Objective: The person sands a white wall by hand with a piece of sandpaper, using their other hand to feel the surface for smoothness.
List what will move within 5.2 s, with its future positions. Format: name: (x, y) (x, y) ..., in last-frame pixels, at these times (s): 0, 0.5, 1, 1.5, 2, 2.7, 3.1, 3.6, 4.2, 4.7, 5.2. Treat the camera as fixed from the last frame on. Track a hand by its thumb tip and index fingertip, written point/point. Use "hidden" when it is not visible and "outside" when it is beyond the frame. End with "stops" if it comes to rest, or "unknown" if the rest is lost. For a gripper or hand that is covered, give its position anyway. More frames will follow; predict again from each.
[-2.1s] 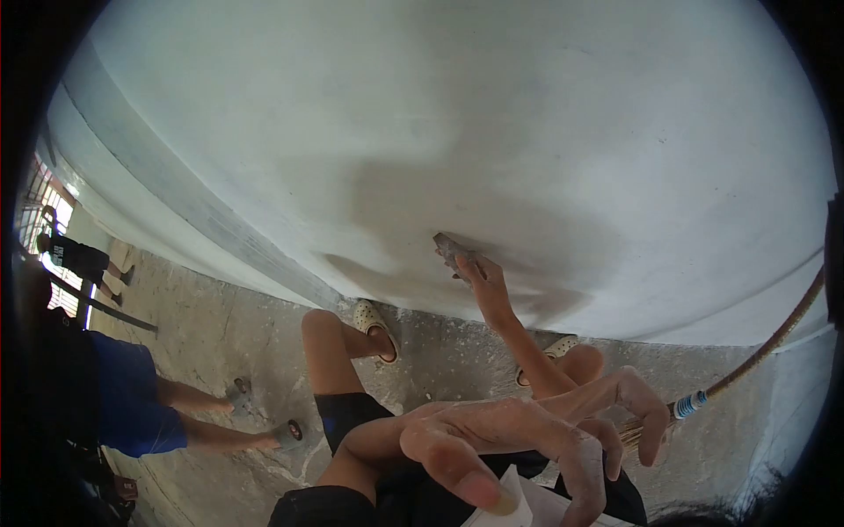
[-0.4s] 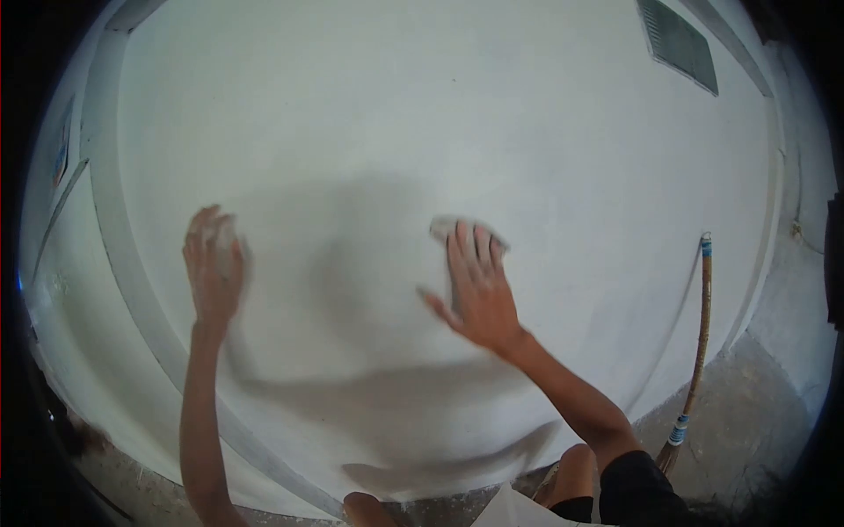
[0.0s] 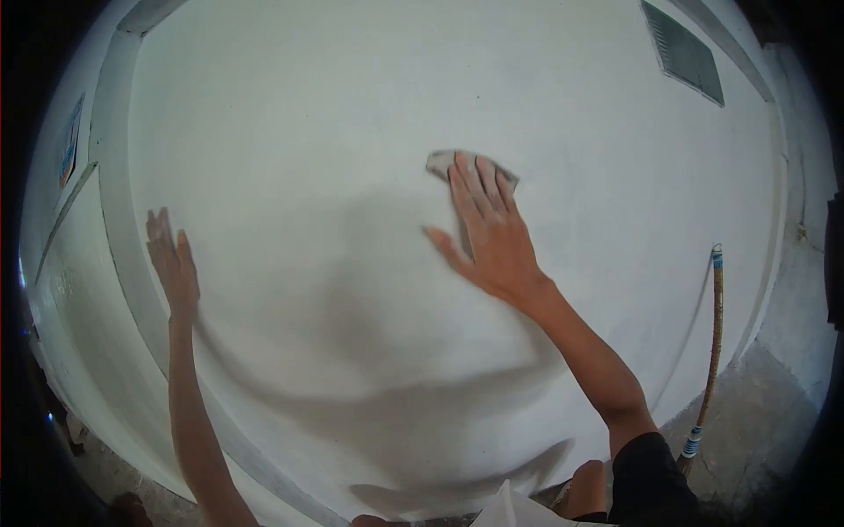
folded gray sandpaper: (471, 169) (446, 180) (383, 328) (328, 279) (272, 239) (248, 224) (243, 279) (294, 268) (370, 337) (377, 386) (379, 409)
left hand: (181, 235)/(163, 211) (169, 264)/(156, 239) (171, 267)/(159, 242) stops
right hand: (434, 249)/(457, 182) (423, 253)/(432, 186) (390, 382)/(369, 333) (322, 331)/(318, 282) (268, 317)/(260, 260) (254, 294)/(232, 244) (266, 326)/(234, 289) (313, 338)/(286, 293) (361, 395)/(350, 354) (364, 427)/(363, 392) (362, 422)/(358, 399)

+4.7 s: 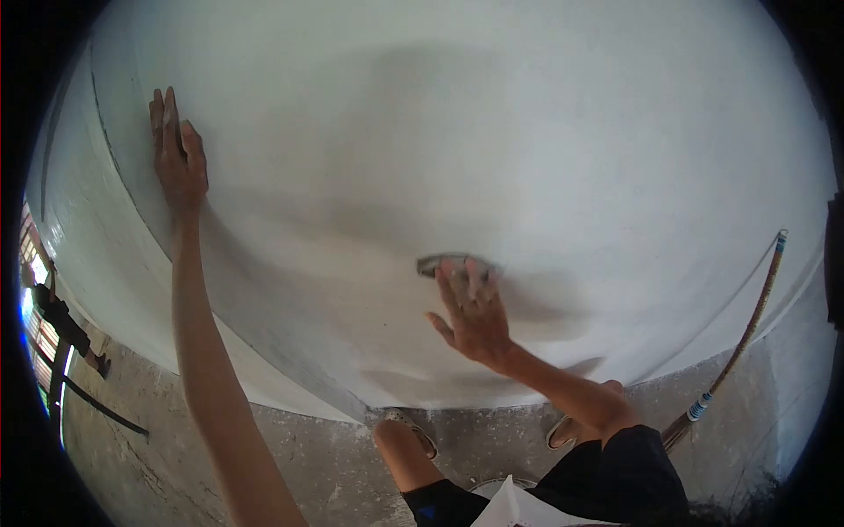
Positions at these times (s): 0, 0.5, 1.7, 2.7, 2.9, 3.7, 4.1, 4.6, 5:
folded gray sandpaper: (456, 266) (449, 294) (459, 281) (434, 277) (431, 278) (445, 292) (452, 294) (457, 298) (415, 288)
right hand: (431, 316)/(439, 273) (424, 309)/(427, 281) (437, 323)/(437, 292) (436, 299)/(420, 285) (433, 294)/(416, 280) (420, 308)/(418, 288) (435, 309)/(422, 291) (453, 331)/(440, 311) (419, 338)/(401, 309)

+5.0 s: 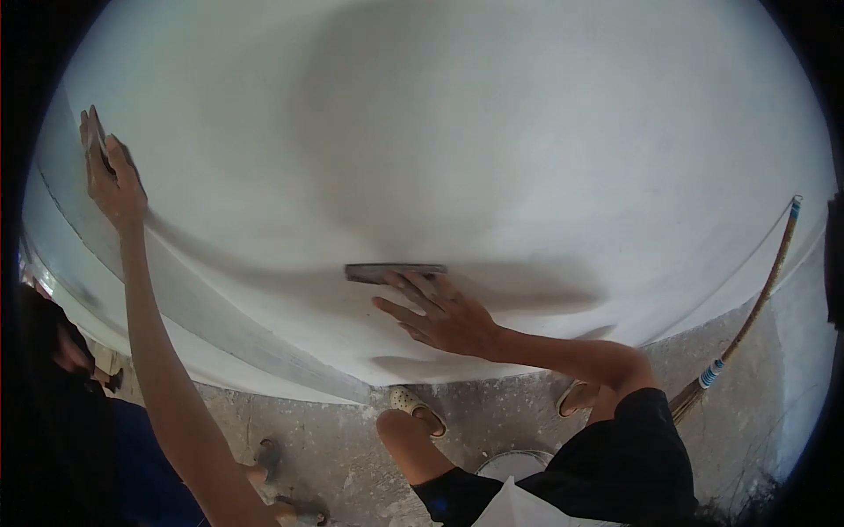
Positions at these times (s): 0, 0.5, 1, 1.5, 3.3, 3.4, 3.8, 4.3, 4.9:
folded gray sandpaper: (394, 273) (467, 283) (394, 275) (393, 263) (636, 226) (644, 222) (715, 161) (721, 177) (713, 204)
left hand: (110, 135)/(93, 109) (109, 137)/(94, 110) (110, 134)/(92, 110) (112, 136)/(95, 112) (103, 164)/(88, 142) (102, 172)/(89, 150) (111, 150)/(97, 124) (106, 142)/(89, 119) (108, 148)/(90, 124)
right hand: (406, 328)/(380, 299) (476, 324)/(453, 299) (434, 313)/(392, 298) (433, 303)/(388, 290) (617, 252)/(634, 229) (608, 249)/(638, 218) (646, 196)/(700, 166) (659, 205)/(708, 182) (659, 233)/(702, 210)

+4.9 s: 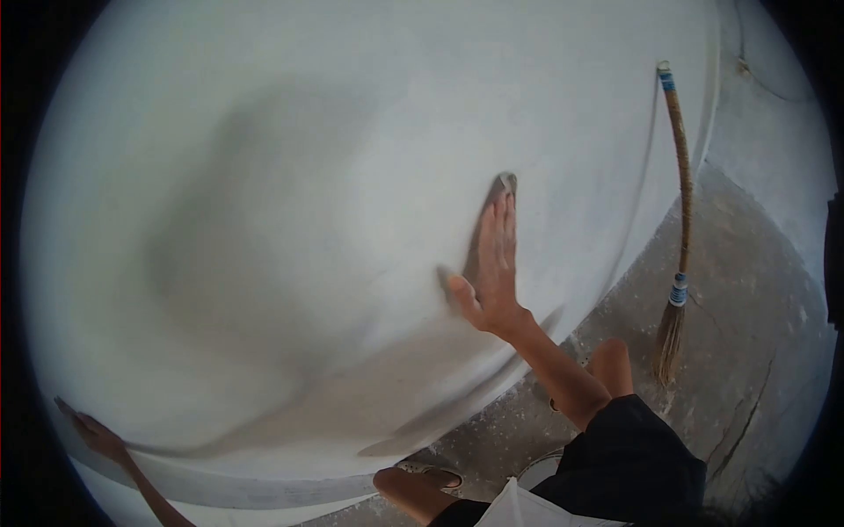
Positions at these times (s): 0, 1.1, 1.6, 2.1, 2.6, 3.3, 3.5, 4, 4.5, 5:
folded gray sandpaper: (505, 192) (309, 329) (310, 379) (294, 394) (322, 402) (309, 404) (270, 410) (278, 413) (283, 410) (283, 407)
right hand: (448, 277)/(492, 211) (298, 408)/(299, 352) (308, 435)/(301, 391) (305, 443)/(284, 408) (330, 440)/(304, 413) (331, 441)/(297, 418) (302, 450)/(265, 426) (309, 451)/(273, 428) (310, 449)/(280, 424) (297, 449)/(274, 422)

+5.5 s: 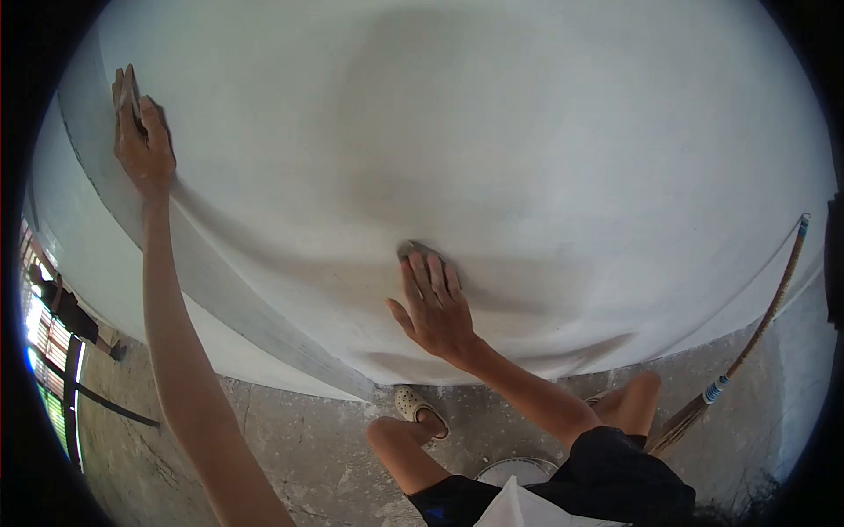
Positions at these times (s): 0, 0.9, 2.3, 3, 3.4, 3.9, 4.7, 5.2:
folded gray sandpaper: (425, 260) (387, 234) (478, 254) (508, 277) (516, 279) (636, 197) (655, 110) (611, 102)
left hand: (145, 96)/(132, 67) (146, 96)/(131, 69) (143, 98)/(127, 71) (136, 109)/(126, 86) (138, 118)/(129, 113) (139, 99)/(125, 76) unknown
right hand: (393, 306)/(405, 265) (369, 299)/(374, 248) (461, 305)/(461, 264) (479, 313)/(484, 274) (486, 308)/(499, 269) (587, 240)/(619, 194) (614, 167)/(653, 95) (561, 172)/(601, 80)

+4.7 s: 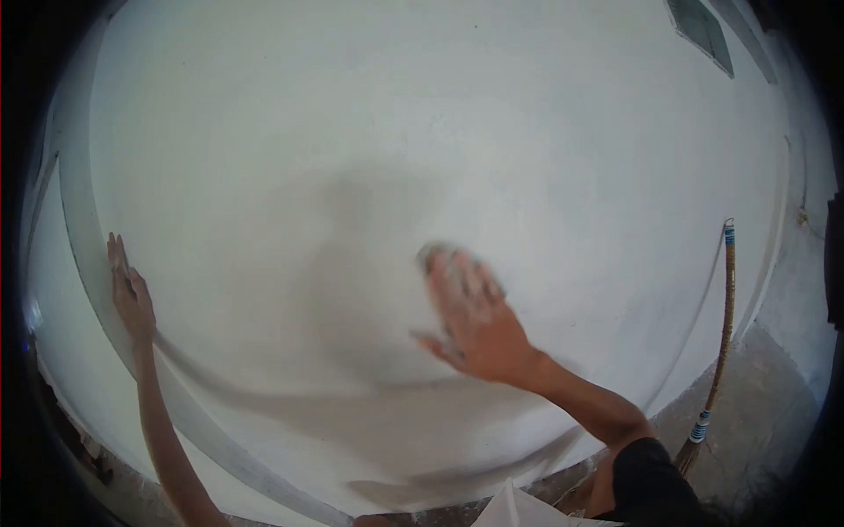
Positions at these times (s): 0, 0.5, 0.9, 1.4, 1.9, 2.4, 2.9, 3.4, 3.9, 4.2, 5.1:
folded gray sandpaper: (455, 267) (411, 280) (415, 183) (479, 78) (542, 219) (571, 235) (582, 259) (515, 355) (488, 408) (524, 378) (493, 404)
right hand: (430, 325)/(447, 258) (386, 341)/(394, 269) (371, 269)/(386, 193) (429, 153)/(460, 77) (485, 277)/(529, 218) (518, 294)/(558, 245) (535, 313)/(569, 269) (480, 399)/(502, 361) (452, 434)/(479, 403) (478, 416)/(510, 385) (457, 436)/(483, 404)

